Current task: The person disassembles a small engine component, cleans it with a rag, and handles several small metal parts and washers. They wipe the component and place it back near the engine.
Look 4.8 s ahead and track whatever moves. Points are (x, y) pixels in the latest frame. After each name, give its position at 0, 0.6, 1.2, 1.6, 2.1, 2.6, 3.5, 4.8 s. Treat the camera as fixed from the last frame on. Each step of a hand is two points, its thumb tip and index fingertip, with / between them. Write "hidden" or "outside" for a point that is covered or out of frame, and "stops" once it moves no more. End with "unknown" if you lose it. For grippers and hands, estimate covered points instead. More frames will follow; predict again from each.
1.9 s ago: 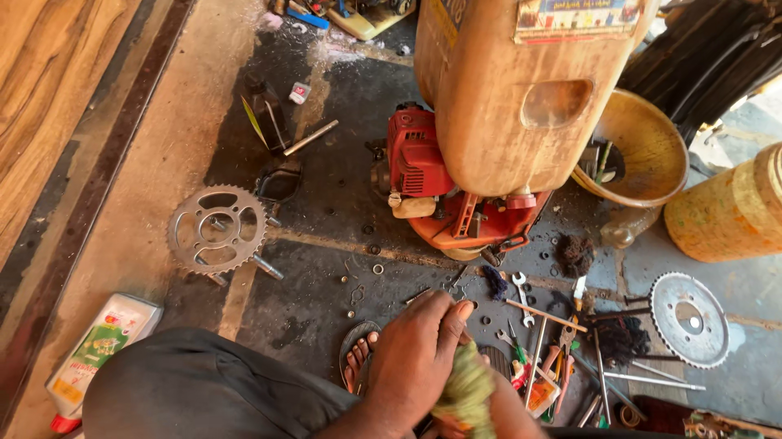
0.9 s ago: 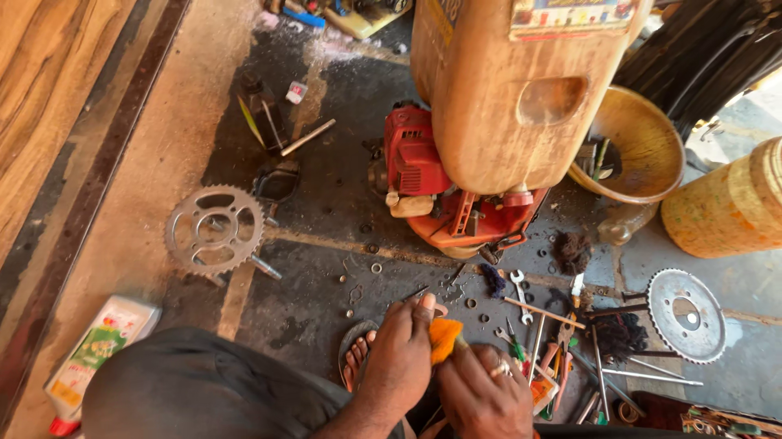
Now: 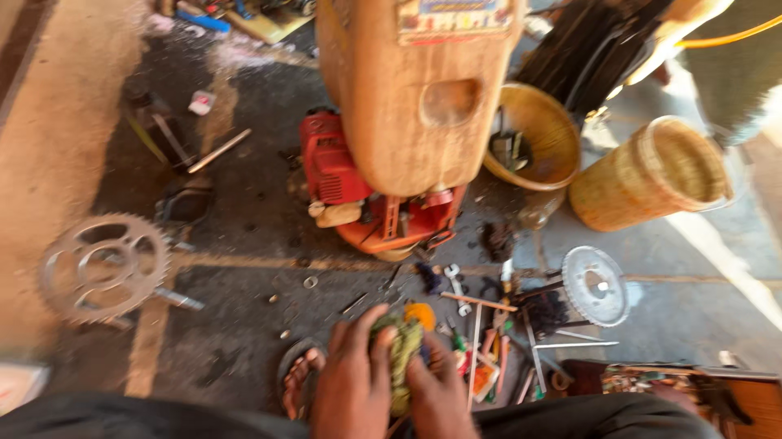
green and orange rag: (404, 348) (439, 327) (441, 319) (407, 339) (418, 328) (420, 343) (409, 345) (484, 350)
brass flanged engine component: (372, 330) (379, 337) (385, 357) (379, 334) hidden hidden (374, 352) (394, 372)
left hand: (388, 332)/(380, 306) (368, 311)/(383, 310) (377, 319)/(391, 329) (376, 340)/(383, 305) (386, 340)/(389, 301) (399, 345)/(404, 308) (366, 333)/(384, 348) (389, 331)/(385, 352)
right hand: (408, 350)/(404, 325) (434, 323)/(423, 313) (440, 317)/(433, 306) (396, 354)/(391, 331) (412, 331)/(414, 313) (415, 337)/(407, 327) (397, 366)/(399, 334) (494, 331)/(471, 318)

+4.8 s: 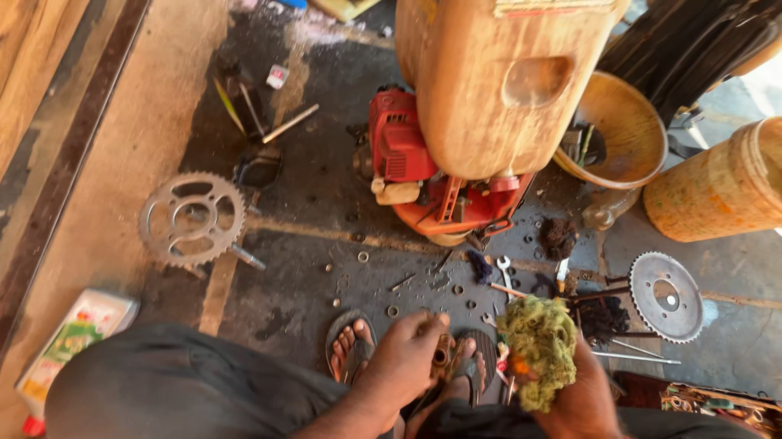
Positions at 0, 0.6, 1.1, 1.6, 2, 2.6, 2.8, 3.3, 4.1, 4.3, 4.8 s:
green and orange rag: (538, 348) (462, 393) (543, 328) (517, 334) (452, 308) (531, 331) (501, 342) (429, 338) (443, 340) (451, 378) (434, 341)
brass flanged engine component: (442, 355) (442, 357) (436, 358) (429, 347) (453, 361) (438, 336) (428, 328) (426, 323) (415, 321) (413, 309) (414, 313)
left hand: (441, 313)/(434, 333) (437, 320)/(427, 329) (448, 325)/(471, 320) (432, 303)/(468, 326) (454, 323)/(467, 336) (430, 307)/(431, 318) (419, 304)/(429, 314) (415, 308)/(422, 313) (434, 310)/(433, 312) (427, 306)/(438, 306) (420, 307)/(411, 310)
right hand: (552, 330)/(526, 314) (468, 384)/(462, 347) (526, 321)/(519, 302) (541, 308)/(513, 304) (461, 316)/(475, 328) (556, 297)/(516, 297) (520, 327)/(502, 308) (443, 382)/(430, 345) (443, 395)/(441, 359) (443, 392)/(430, 361) (416, 392)/(411, 355)

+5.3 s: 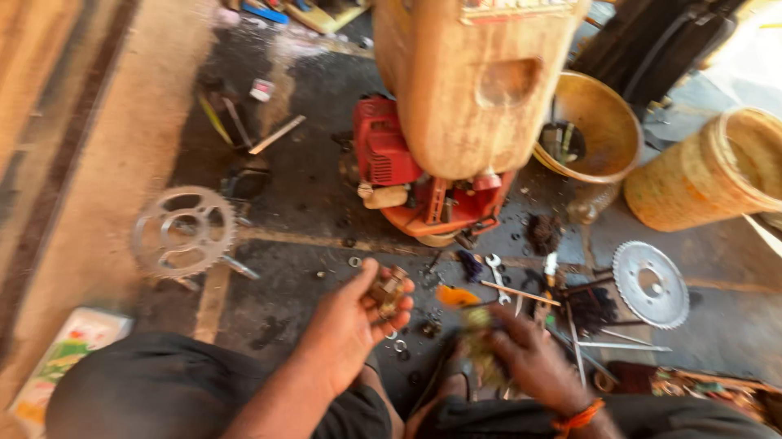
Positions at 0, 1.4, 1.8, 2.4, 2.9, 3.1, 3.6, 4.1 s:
green and orange rag: (477, 335) (516, 329) stops
brass flanged engine component: (386, 293) hidden (342, 248) (355, 249) (380, 261) (388, 262) (381, 262) (389, 264)
right hand: (490, 335)/(487, 309) (583, 325)/(581, 310) unknown

